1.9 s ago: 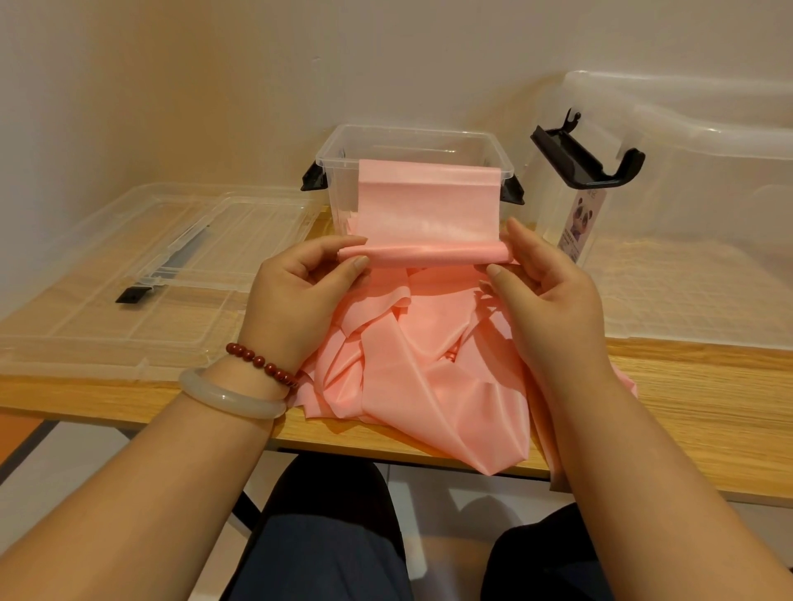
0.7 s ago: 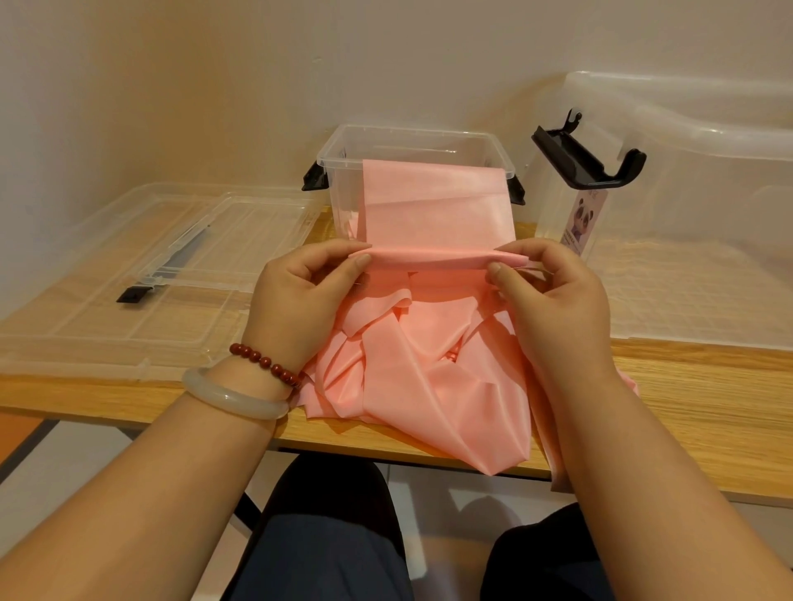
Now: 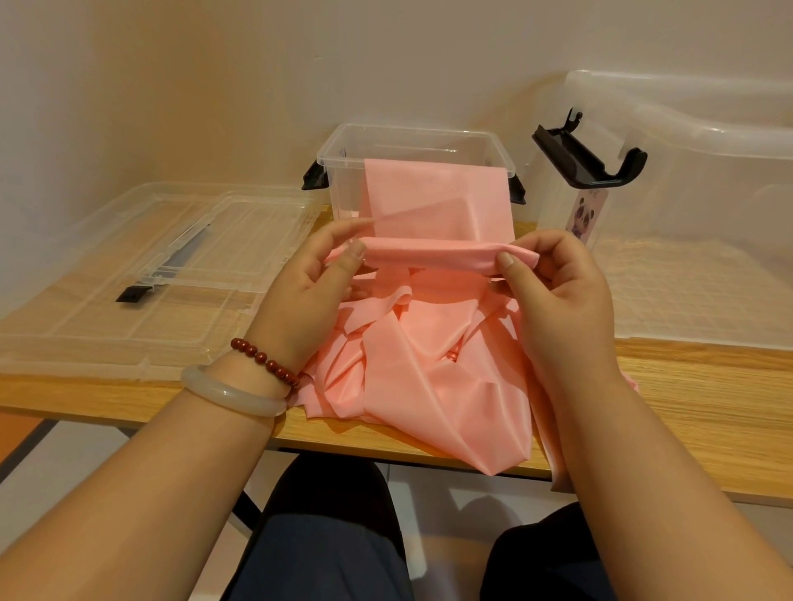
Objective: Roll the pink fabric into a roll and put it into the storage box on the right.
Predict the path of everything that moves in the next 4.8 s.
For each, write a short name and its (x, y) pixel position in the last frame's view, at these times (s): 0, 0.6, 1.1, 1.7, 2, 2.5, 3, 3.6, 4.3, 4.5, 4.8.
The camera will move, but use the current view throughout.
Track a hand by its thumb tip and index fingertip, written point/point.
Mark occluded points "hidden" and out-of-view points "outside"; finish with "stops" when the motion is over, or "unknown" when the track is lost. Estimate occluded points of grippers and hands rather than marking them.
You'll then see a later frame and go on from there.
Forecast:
left hand: (360, 240)/(378, 219) (379, 265)/(379, 231) (363, 259)/(375, 242) (364, 257)/(371, 248) (364, 261)/(369, 243) (365, 260)/(372, 248) (364, 264)/(370, 238) (364, 258)/(370, 244) (362, 257)/(369, 248) (362, 257)/(362, 240) (364, 264)/(366, 241)
right hand: (506, 255)/(506, 250) (498, 259)/(492, 245) (498, 254)/(495, 248) (484, 265)/(490, 251) (488, 266)/(489, 257) (501, 255)/(496, 238) (495, 255)/(495, 239) (493, 255)/(504, 243) (494, 253)/(491, 252) (496, 254)/(505, 240) (479, 269)/(489, 238)

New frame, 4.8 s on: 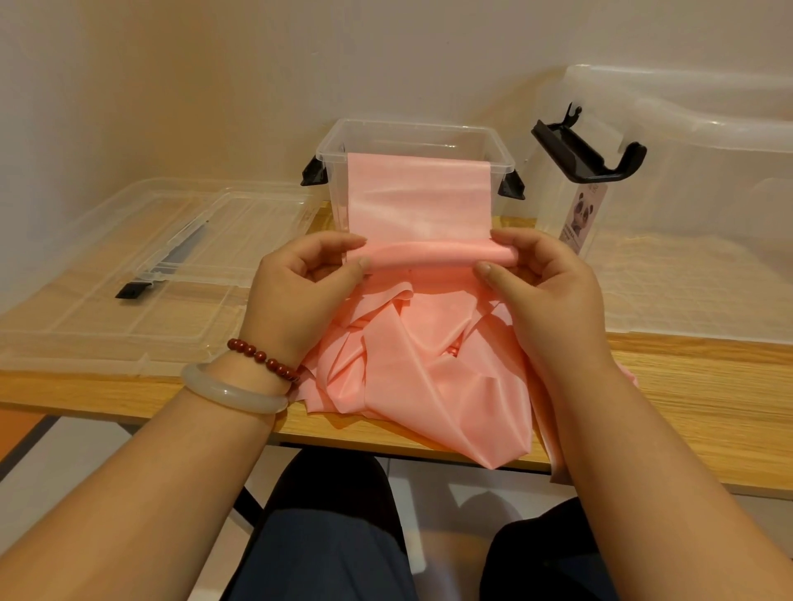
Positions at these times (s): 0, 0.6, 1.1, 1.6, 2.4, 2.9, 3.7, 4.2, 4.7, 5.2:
right hand: (478, 264)/(489, 233) (493, 245)/(503, 236) (492, 250)/(487, 242) (479, 255)/(482, 235) (479, 253)/(486, 231) (485, 248)/(490, 242) (481, 252)/(482, 227) (483, 255)/(485, 216) (489, 251)/(480, 236) (495, 247)/(480, 232)

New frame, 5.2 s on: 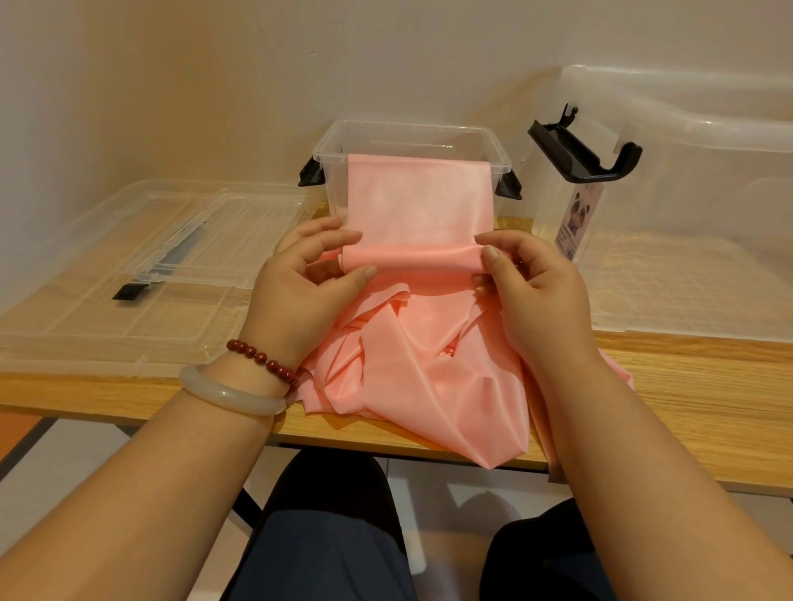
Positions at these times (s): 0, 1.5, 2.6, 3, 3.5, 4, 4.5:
left hand: (371, 269)/(362, 232) (342, 247)/(349, 222) (355, 250)/(350, 219) (356, 255)/(350, 223) (349, 248)/(344, 215) (345, 245)/(350, 221) (353, 248)/(358, 225)
right hand: (492, 247)/(477, 232) (482, 247)/(485, 226) (484, 252)/(485, 233) (482, 251)/(486, 217) (483, 260)/(492, 213) (488, 251)/(482, 241) (478, 257)/(480, 236)

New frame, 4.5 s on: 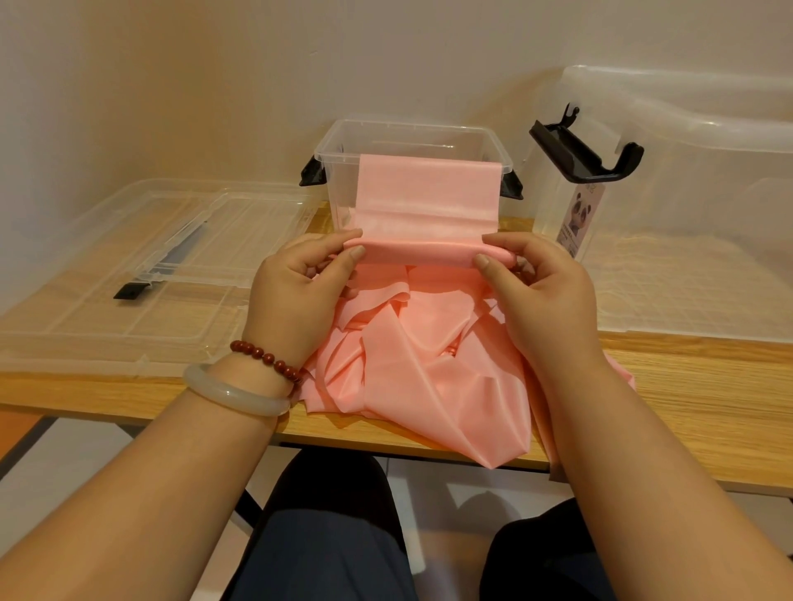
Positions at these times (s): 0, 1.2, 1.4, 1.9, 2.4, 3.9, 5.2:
left hand: (355, 248)/(359, 224) (351, 247)/(349, 222) (354, 250)/(362, 231) (360, 251)/(364, 231) (372, 267)/(367, 228) (362, 252)/(361, 225) (364, 254)/(369, 227)
right hand: (479, 257)/(482, 235) (481, 252)/(479, 235) (486, 251)/(478, 237) (478, 255)/(478, 248) (472, 266)/(485, 236) (474, 262)/(485, 232) (492, 250)/(498, 247)

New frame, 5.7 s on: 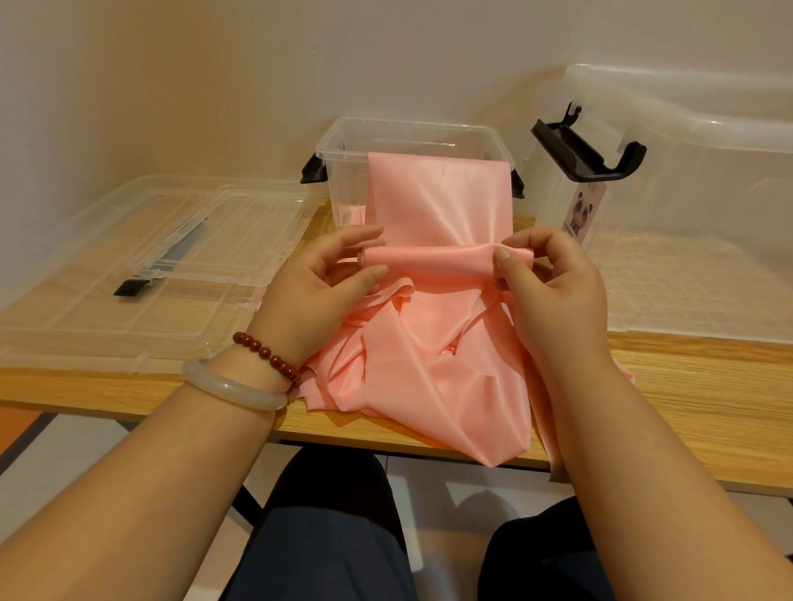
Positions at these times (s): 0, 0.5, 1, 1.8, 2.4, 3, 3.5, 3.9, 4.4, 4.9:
left hand: (380, 266)/(382, 226) (364, 254)/(368, 224) (376, 259)/(375, 231) (374, 257)/(372, 222) (381, 268)/(379, 226) (364, 249)/(372, 231) (368, 256)/(375, 235) (378, 268)/(376, 237) (371, 258)/(370, 227) (375, 257)/(374, 232)

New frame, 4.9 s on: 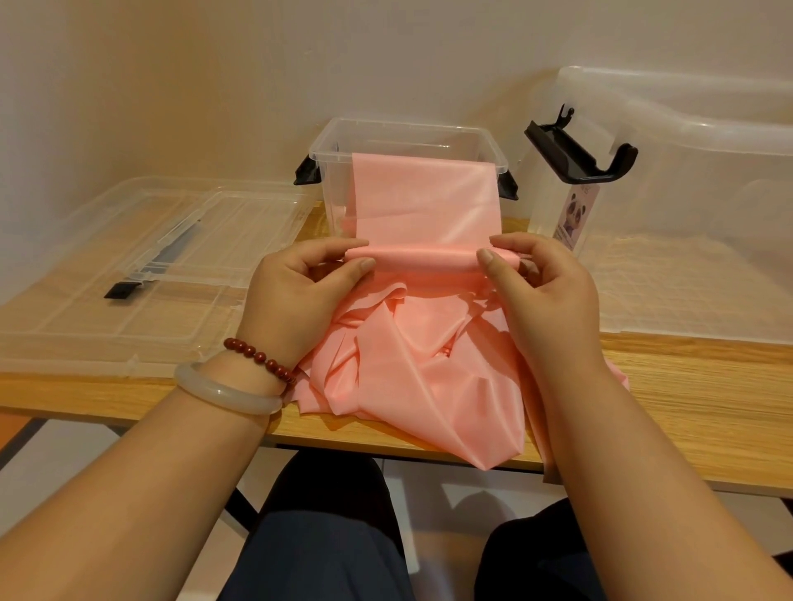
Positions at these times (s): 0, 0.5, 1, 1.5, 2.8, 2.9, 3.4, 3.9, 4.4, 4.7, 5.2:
left hand: (369, 259)/(367, 234) (366, 266)/(368, 238) (357, 255)/(363, 231) (364, 261)/(368, 237) (381, 251)/(391, 231) (387, 265)/(394, 237) (374, 249)/(376, 224) (381, 259)/(388, 236) (379, 254)/(382, 238) (371, 249)/(372, 237) (373, 254)/(374, 230)
right hand: (483, 252)/(488, 237) (494, 246)/(494, 235) (490, 253)/(491, 227) (478, 258)/(487, 233) (490, 248)/(489, 236) (495, 249)/(487, 233) (483, 258)/(481, 240) (479, 268)/(480, 240) (494, 251)/(479, 241) (480, 258)/(486, 213) (486, 246)/(491, 244)

